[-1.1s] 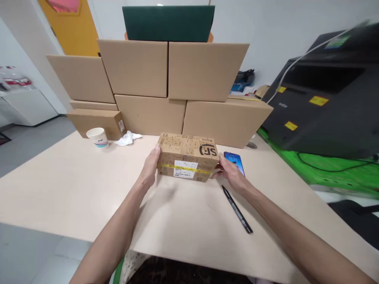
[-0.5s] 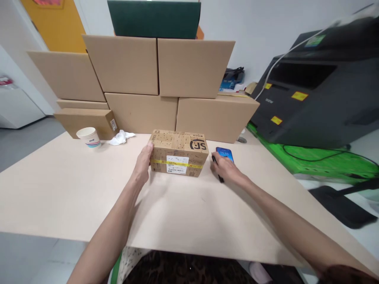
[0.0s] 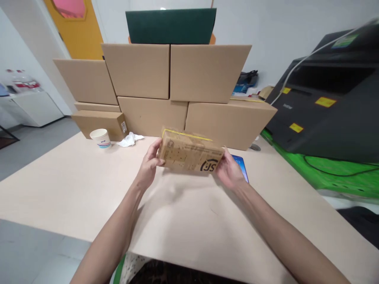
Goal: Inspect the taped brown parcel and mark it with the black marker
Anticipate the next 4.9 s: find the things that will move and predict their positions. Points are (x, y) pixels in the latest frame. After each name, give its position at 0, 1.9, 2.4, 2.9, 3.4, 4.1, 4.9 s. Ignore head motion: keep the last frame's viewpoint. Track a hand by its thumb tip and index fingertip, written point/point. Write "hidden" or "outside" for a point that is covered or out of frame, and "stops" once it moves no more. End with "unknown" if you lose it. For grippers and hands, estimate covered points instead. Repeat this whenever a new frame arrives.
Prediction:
brown parcel with yellow tape: (191, 153) (188, 161) (190, 158) (192, 152) (200, 159) (197, 154) (199, 154)
left hand: (164, 159)/(165, 141) (171, 156)/(165, 150) (162, 151)/(161, 145) (144, 144)/(161, 144) (169, 156)/(167, 148) (174, 159)/(170, 149) (167, 158)/(167, 145)
right hand: (222, 146)/(209, 150) (218, 154)/(212, 153) (231, 150)/(218, 151) (235, 164)/(223, 156) (231, 154)/(226, 142) (231, 150)/(226, 146) (238, 151)/(235, 140)

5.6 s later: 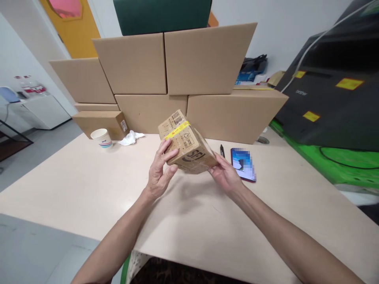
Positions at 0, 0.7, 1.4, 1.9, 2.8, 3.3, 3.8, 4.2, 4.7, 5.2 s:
brown parcel with yellow tape: (188, 144) (193, 150) (191, 160) (194, 155) (192, 139) (212, 187) (216, 202) (207, 211) (193, 183) (199, 179)
left hand: (176, 167)/(177, 151) (174, 161)/(159, 150) (168, 159)/(165, 142) (160, 146)/(166, 145) (164, 151)/(161, 149) (173, 157)/(171, 146) (185, 163)/(193, 157) (171, 190)/(177, 142) (171, 164)/(172, 136) (185, 164)/(187, 147)
right hand: (214, 154)/(212, 150) (217, 154)/(215, 148) (213, 170)/(212, 139) (209, 177)/(223, 136) (221, 153)/(217, 138) (222, 153)/(216, 145) (222, 150)/(207, 152) (234, 157)/(210, 146) (216, 144)/(207, 131) (219, 147)/(210, 145)

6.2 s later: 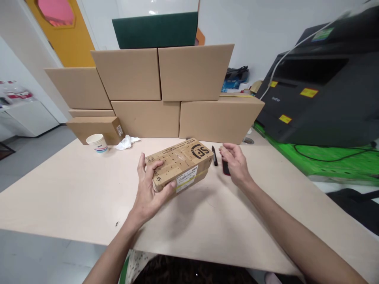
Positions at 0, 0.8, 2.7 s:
black marker: (214, 156) hidden (235, 166)
left hand: (173, 184)/(163, 164) (176, 189)/(149, 151) unknown

